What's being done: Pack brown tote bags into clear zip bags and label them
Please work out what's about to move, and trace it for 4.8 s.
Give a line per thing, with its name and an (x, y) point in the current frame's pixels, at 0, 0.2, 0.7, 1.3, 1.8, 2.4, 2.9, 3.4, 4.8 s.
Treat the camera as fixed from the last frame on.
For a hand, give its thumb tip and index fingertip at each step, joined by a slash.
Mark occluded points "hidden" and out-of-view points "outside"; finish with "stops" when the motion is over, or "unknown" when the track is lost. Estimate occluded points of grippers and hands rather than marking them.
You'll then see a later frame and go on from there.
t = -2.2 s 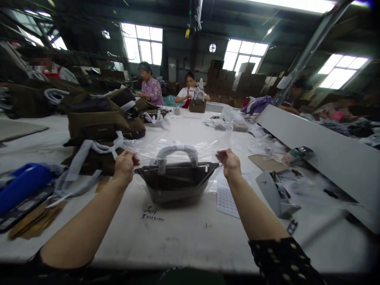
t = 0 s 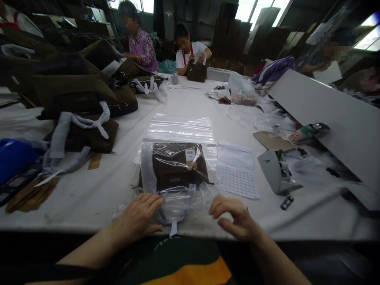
brown tote bag in a clear plastic bag: (175, 168) (175, 169) (173, 172) (171, 171) (171, 170) (172, 170) (170, 171) (170, 170) (182, 156)
left hand: (155, 224)/(160, 207) (160, 203)/(158, 206) (158, 244)/(165, 235) (138, 181)/(143, 175) (140, 156)/(147, 156) (150, 157)/(150, 149) (138, 132)/(142, 138) (153, 158)/(153, 151) (235, 167)/(236, 165)
right hand: (221, 219)/(214, 220) (182, 235)/(173, 232) unknown

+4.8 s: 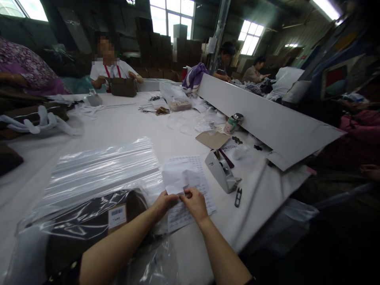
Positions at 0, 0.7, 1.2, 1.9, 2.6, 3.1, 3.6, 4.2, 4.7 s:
brown tote bag in a clear plastic bag: (89, 234) (89, 234) (89, 234) (65, 273) (80, 265) (71, 274) (86, 261) (68, 278) outside
left hand: (179, 198)/(182, 191) (179, 196)/(180, 195) (175, 193)/(178, 194) outside outside/(29, 260) outside/(14, 260) outside/(28, 257) outside unknown
right hand: (181, 196)/(183, 194) (180, 200)/(181, 200) (182, 200)/(182, 203) (3, 250)/(42, 238) unknown

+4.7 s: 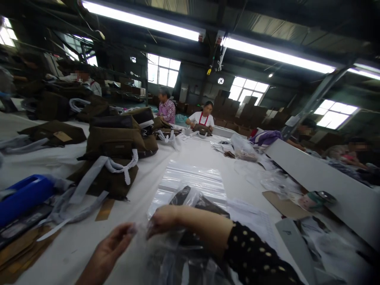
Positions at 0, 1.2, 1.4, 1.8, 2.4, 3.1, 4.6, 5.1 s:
brown tote bag in a clear plastic bag: (190, 234) (209, 237) (204, 227) (211, 181) (196, 214) (195, 225) hidden (197, 219)
left hand: (127, 238)/(132, 230) (170, 155)/(168, 160) (166, 146)/(165, 150) (152, 155)/(148, 164) (127, 281)/(135, 283) (190, 228)/(185, 228) unknown
right hand: (151, 237)/(156, 232) (294, 214)/(287, 211) (276, 178)/(274, 182) (285, 178)/(281, 184) outside/(204, 272) outside outside (275, 249)/(278, 255)

